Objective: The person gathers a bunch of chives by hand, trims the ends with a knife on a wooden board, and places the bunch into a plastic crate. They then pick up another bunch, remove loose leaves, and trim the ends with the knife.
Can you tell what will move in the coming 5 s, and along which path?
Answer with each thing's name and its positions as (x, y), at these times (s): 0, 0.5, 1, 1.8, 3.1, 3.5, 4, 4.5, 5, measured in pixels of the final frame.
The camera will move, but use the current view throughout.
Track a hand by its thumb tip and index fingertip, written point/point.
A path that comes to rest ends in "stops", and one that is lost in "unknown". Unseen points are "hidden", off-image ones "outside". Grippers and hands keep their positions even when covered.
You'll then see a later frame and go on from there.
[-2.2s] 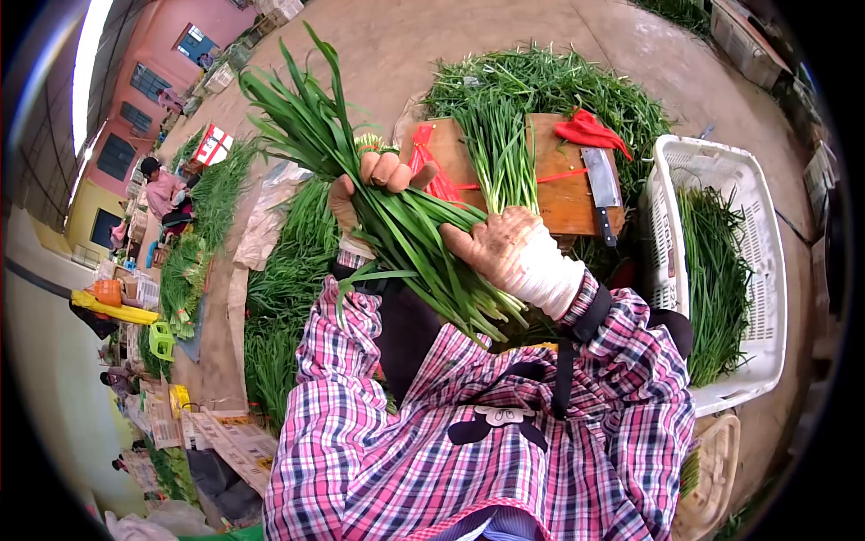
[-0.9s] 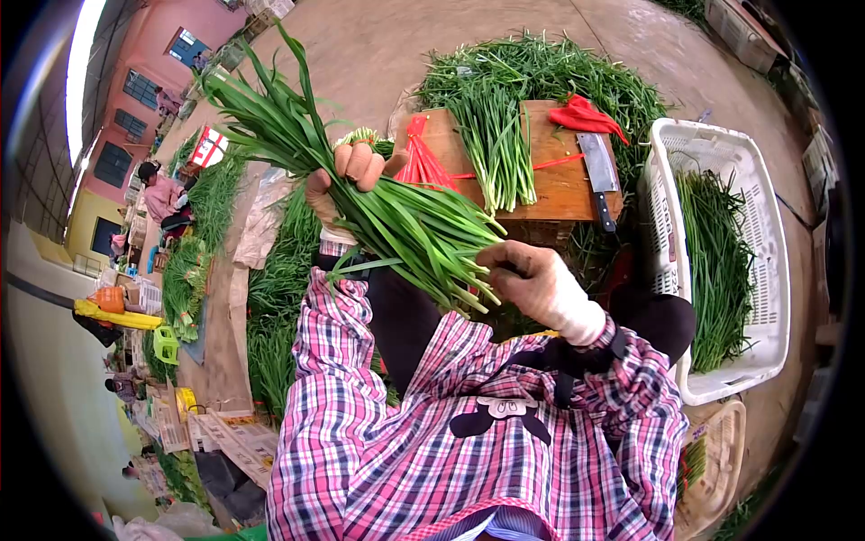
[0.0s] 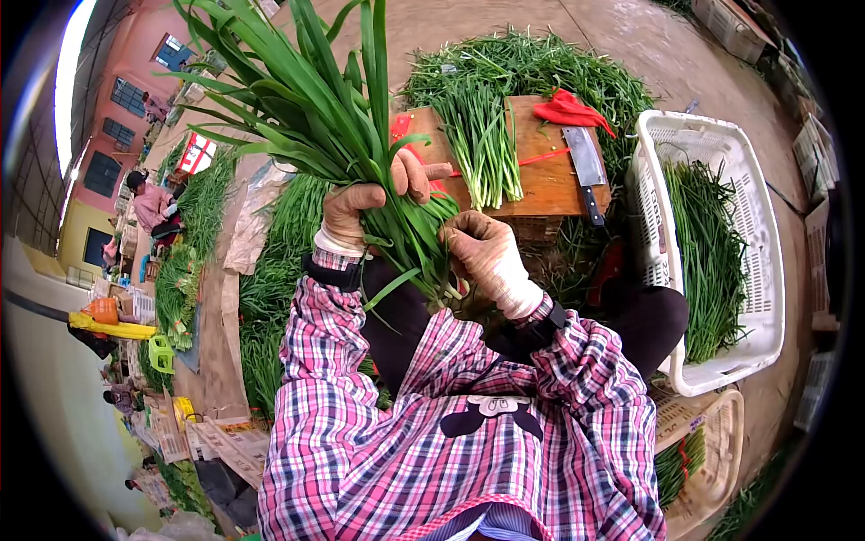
bunch of green chives: (345, 146) (345, 155) (334, 202) (326, 210) (573, 232) (548, 188) (471, 120) (472, 141) (470, 134)
left hand: (379, 194)/(389, 195) (379, 200)/(392, 196) (283, 174)/(294, 175) (251, 170)/(268, 170) (514, 131)/(519, 124) (541, 267)/(505, 208) (478, 166)/(466, 156) (474, 168)/(463, 169) (482, 171)/(469, 175)
right hand: (445, 231)/(443, 236) (492, 199)/(484, 207) (552, 310)/(550, 297) (508, 256)/(507, 264) (609, 218)/(562, 202) (578, 187)/(541, 186) (465, 111)/(473, 115) (474, 130)/(492, 121) (490, 156)/(491, 135)

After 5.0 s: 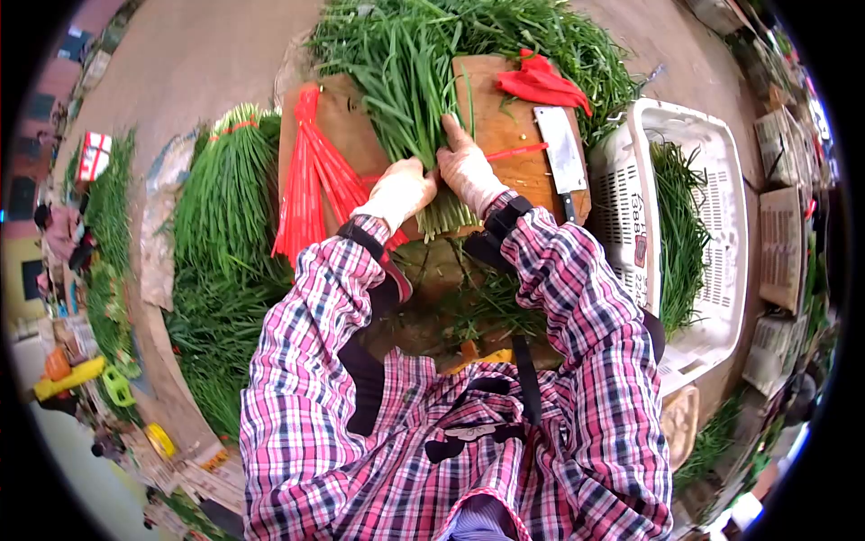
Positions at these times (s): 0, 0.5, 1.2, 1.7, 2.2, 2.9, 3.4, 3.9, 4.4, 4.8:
bunch of green chives: hidden hidden hidden hidden hidden hidden hidden hidden (648, 212) (629, 196)
red tie strip: (514, 153) (514, 153) (499, 155) (512, 152) (512, 145) (430, 160) (423, 154) (467, 165) stops
left hand: (435, 172)/(415, 172) (407, 172)/(386, 168) (368, 187)/(375, 187) (363, 167)/(383, 177) (369, 173)/(367, 185) (361, 168)/(359, 180) (346, 167)/(345, 181) (283, 218)/(279, 202) (505, 208)/(499, 189) (533, 186)/(528, 173)
right hand: (444, 149)/(444, 119) (481, 170)/(477, 147) (518, 157)/(511, 155) (512, 145)/(505, 145) (493, 139)/(489, 147) (423, 159)/(432, 161) (430, 178)/(432, 159) (655, 403)/(663, 376) (655, 232)/(669, 219) (629, 194)/(649, 186)

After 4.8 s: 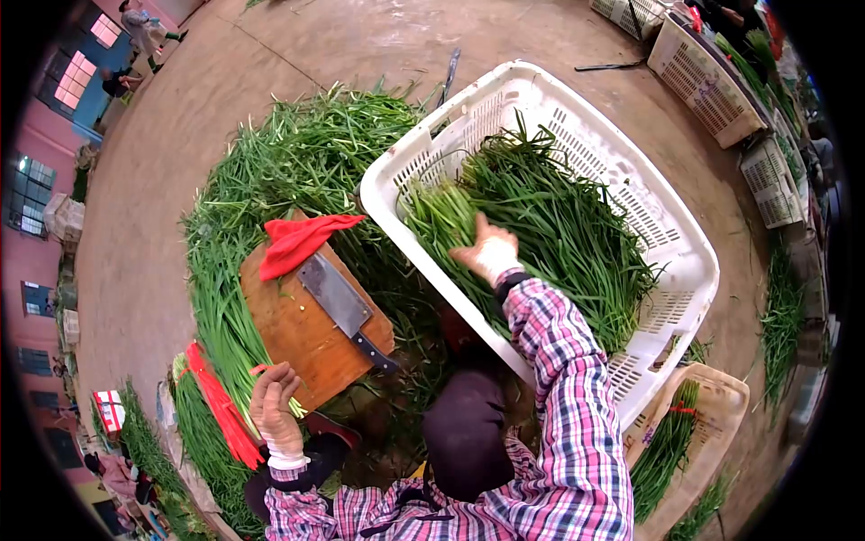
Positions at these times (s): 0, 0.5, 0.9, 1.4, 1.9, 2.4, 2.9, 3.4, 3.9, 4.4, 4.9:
bunch of green chives: (462, 250) (447, 243) (466, 256) (500, 231) (476, 245) (464, 275) (446, 282) (363, 261) (251, 416) (236, 408) (294, 457)
left hand: (273, 385)/(276, 369) (314, 346)/(321, 327) (338, 282)/(351, 260) (485, 232)/(445, 199) (452, 229)/(444, 208) (477, 287)/(463, 219) (335, 209)/(369, 184) (170, 298)/(194, 267) (139, 415)/(172, 373) (184, 423)/(185, 394) (278, 478)/(291, 434)
right hand: (455, 253)/(483, 215) (450, 268)/(463, 220) (470, 256)/(486, 219) (509, 258)/(519, 212) (488, 278)/(503, 219) (494, 292)/(464, 265) (529, 319)/(513, 285) (608, 275)/(607, 254) (278, 495)/(204, 376) (279, 443)/(271, 386) (306, 503)/(285, 465)

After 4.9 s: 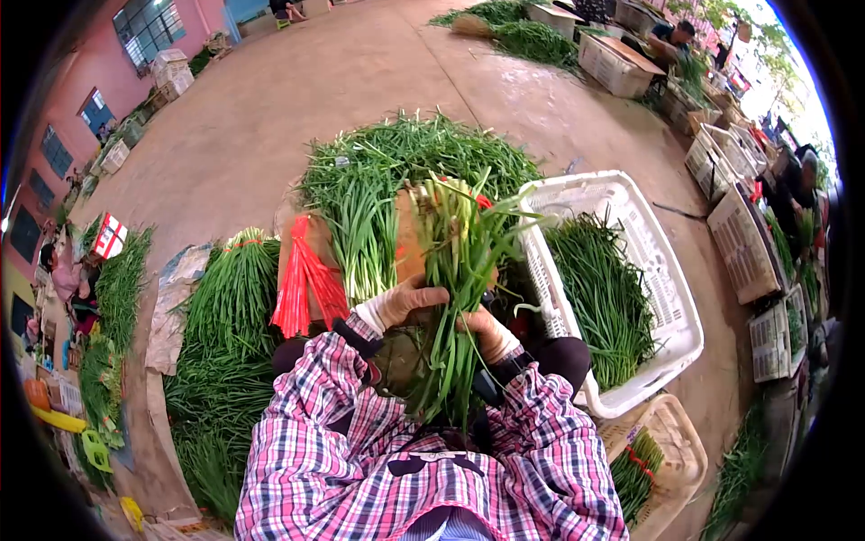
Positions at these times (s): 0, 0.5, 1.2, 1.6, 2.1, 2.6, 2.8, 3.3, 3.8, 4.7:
bunch of green chives: (457, 291) (450, 304) (440, 302) (438, 294) (440, 305) (453, 313) (459, 309) (469, 315) (478, 305) (447, 287)
left hand: (444, 295)/(461, 276) (445, 277)/(468, 279) (425, 286)/(450, 283) (420, 285)/(457, 285) (414, 289)/(452, 283) (432, 283)/(463, 287) (450, 289)/(473, 292) (467, 308)/(487, 311) (480, 289)/(492, 294) (381, 278)/(432, 249)
right hand: (458, 320)/(434, 300) (457, 325)/(431, 323) (438, 238)/(441, 227) (442, 195)/(446, 199) (497, 243)/(474, 257) (471, 236)/(464, 238) (456, 251)/(457, 234) (470, 265)/(455, 263) (491, 238)/(480, 233) (471, 286)/(539, 232)

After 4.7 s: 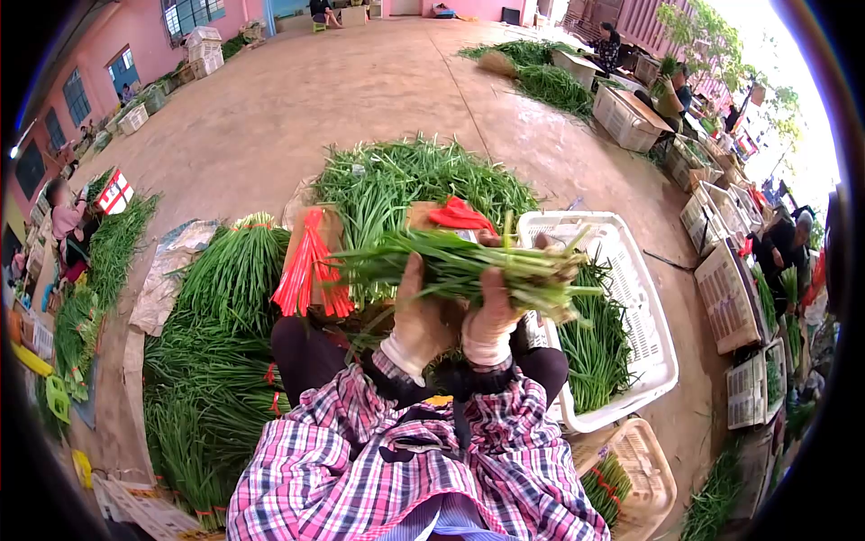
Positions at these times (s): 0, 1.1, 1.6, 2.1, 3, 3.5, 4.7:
bunch of green chives: (466, 268) (460, 187) (456, 181) (388, 203) (436, 243) (400, 247) (384, 248)
cleaver with black handle: (467, 225) (467, 225) (467, 225) (467, 225) (467, 225) (491, 239) (469, 249)
left hand: (413, 253)/(457, 237) (465, 234)/(468, 217) (460, 231)/(458, 222) (414, 210)/(419, 205) (446, 207)/(453, 209) (450, 274)/(459, 236) (442, 268)/(444, 249)
right hand: (487, 266)/(542, 236) (462, 216)/(461, 202) (460, 219)/(462, 203) (410, 206)/(413, 188) (411, 249)/(427, 226) (468, 291)/(484, 273) (465, 292)/(469, 285)

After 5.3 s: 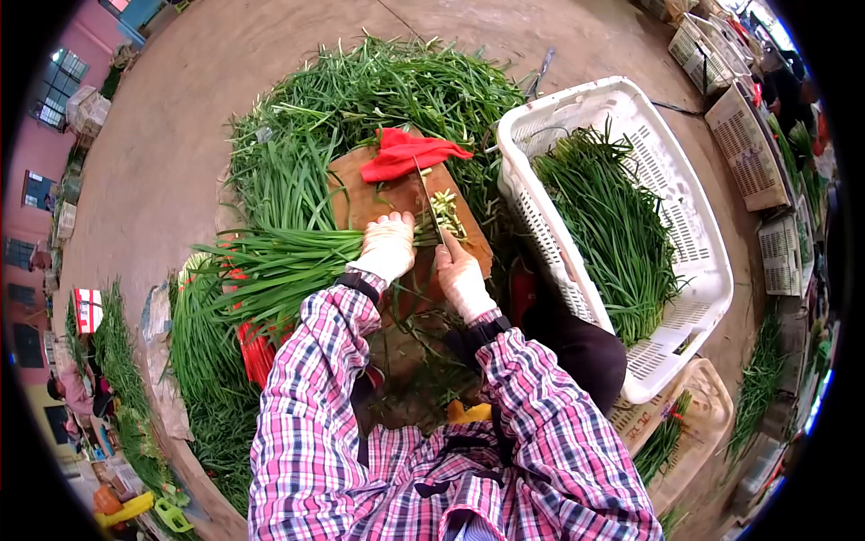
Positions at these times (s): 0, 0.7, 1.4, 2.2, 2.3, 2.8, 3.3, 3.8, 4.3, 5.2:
bunch of green chives: (318, 260) (317, 274) (283, 285) (296, 357) (301, 390) (247, 330) (377, 214) (313, 427) (309, 406) (307, 402)
red cloth: (407, 154) (407, 154) (407, 154) (407, 154) (407, 154) (407, 154) (407, 154) (407, 154) (393, 157) (399, 210)
left hand: (410, 251)/(403, 221) (444, 313)/(436, 286) (340, 310)/(350, 298) (348, 365)/(349, 339) (358, 391)/(352, 365) (370, 326)/(351, 285) (419, 259)/(398, 224) (370, 423)/(367, 378) (362, 414)/(357, 396) (359, 405)/(356, 390)
right hand: (440, 249)/(443, 236) (462, 244)/(465, 216) (322, 262)/(316, 207) (363, 363)/(346, 327) (369, 396)/(349, 357) (356, 349)/(330, 263) (384, 276)/(372, 215) (375, 451)/(336, 399) (404, 168)/(400, 148) (404, 229)/(400, 223)

